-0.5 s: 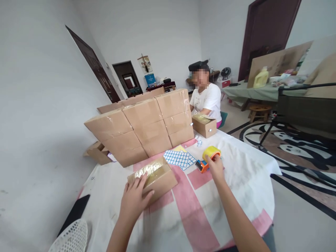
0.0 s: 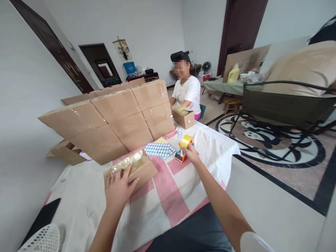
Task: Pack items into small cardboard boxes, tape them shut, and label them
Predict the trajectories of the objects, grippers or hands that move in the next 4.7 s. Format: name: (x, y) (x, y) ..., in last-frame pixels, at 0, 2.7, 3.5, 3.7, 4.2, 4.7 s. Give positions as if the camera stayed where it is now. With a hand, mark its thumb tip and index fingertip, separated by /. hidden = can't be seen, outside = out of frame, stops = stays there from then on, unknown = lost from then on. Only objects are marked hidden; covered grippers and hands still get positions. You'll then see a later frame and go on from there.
left hand: (135, 177)/(129, 166) (143, 204)/(152, 204) (129, 203)/(134, 208) (130, 192)/(133, 181) (157, 174)/(152, 161) (147, 171)/(144, 163)
right hand: (181, 145)/(181, 145) (180, 143)/(181, 144) (141, 171)/(136, 174) (132, 157)/(135, 159) (137, 158)/(136, 147) (171, 131)/(173, 132)

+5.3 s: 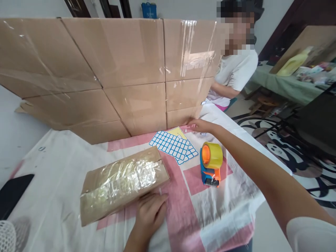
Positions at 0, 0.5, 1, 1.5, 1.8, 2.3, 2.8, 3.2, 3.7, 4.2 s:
small white label sticker: hidden hidden hidden hidden hidden hidden hidden (207, 167) (198, 201) (198, 190)
left hand: (163, 199)/(169, 197) (164, 196)/(170, 194) (165, 196)/(171, 194) (164, 196)/(171, 195) (166, 195)/(173, 194) (166, 196)/(174, 195) (195, 176)/(191, 162) (198, 197)/(207, 198) (191, 198)/(196, 201) (195, 189)/(191, 196)
right hand: (191, 129)/(188, 128) (184, 137)/(182, 137) (183, 140)/(181, 138) (186, 141)/(182, 139) (186, 140)/(183, 140) (186, 140)/(184, 140) (186, 138)/(185, 138) (203, 171)/(199, 161) (203, 199)/(194, 187) (200, 199)/(201, 211)

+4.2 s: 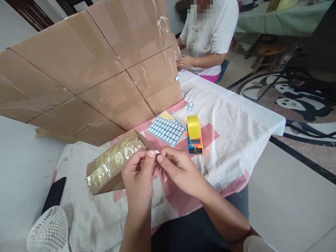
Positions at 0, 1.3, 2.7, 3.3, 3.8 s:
small white label sticker: (157, 152) (167, 157) (154, 164) (159, 158) (158, 158)
left hand: (153, 151)/(155, 159) (165, 156)/(167, 161) (151, 169)/(155, 164) (156, 163)/(161, 159) (154, 162)/(157, 162)
right hand: (156, 157)/(160, 166) (166, 162)/(173, 174) (159, 169)/(154, 171) (161, 160)/(161, 165) (160, 163)/(160, 163)

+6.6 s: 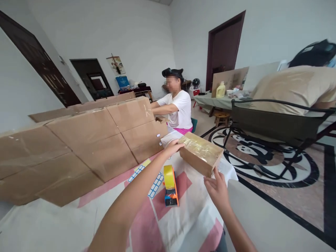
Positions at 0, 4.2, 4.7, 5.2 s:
taped small cardboard box: (201, 153) (169, 133) stops
purple tissue pack: hidden (81, 202) (85, 217) (78, 197)
left hand: (187, 142)/(186, 142) (81, 213)/(80, 218) (81, 233)/(101, 203) (68, 206)/(85, 192)
right hand: (205, 177)/(213, 164) (113, 231)/(113, 197) (117, 233)/(115, 203) (115, 231)/(116, 197)

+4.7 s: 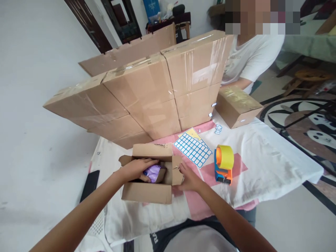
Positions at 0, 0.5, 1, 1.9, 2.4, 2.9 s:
small cardboard box with flaps: (151, 174) (151, 172) (150, 173) (150, 172) (153, 164) (151, 173)
purple tissue pack: (152, 172) (148, 162) (156, 169) (155, 168) (155, 170) (150, 169)
left hand: (151, 180)/(159, 162) (140, 164)/(149, 155) (152, 162)/(152, 156) (157, 172)/(150, 161) (142, 170)/(144, 163) (131, 193)/(132, 180)
right hand: (175, 187)/(171, 167) (174, 186)/(171, 162) (174, 187)/(171, 166) (175, 187)/(171, 160) (173, 187)/(171, 159) (173, 172)/(167, 169)

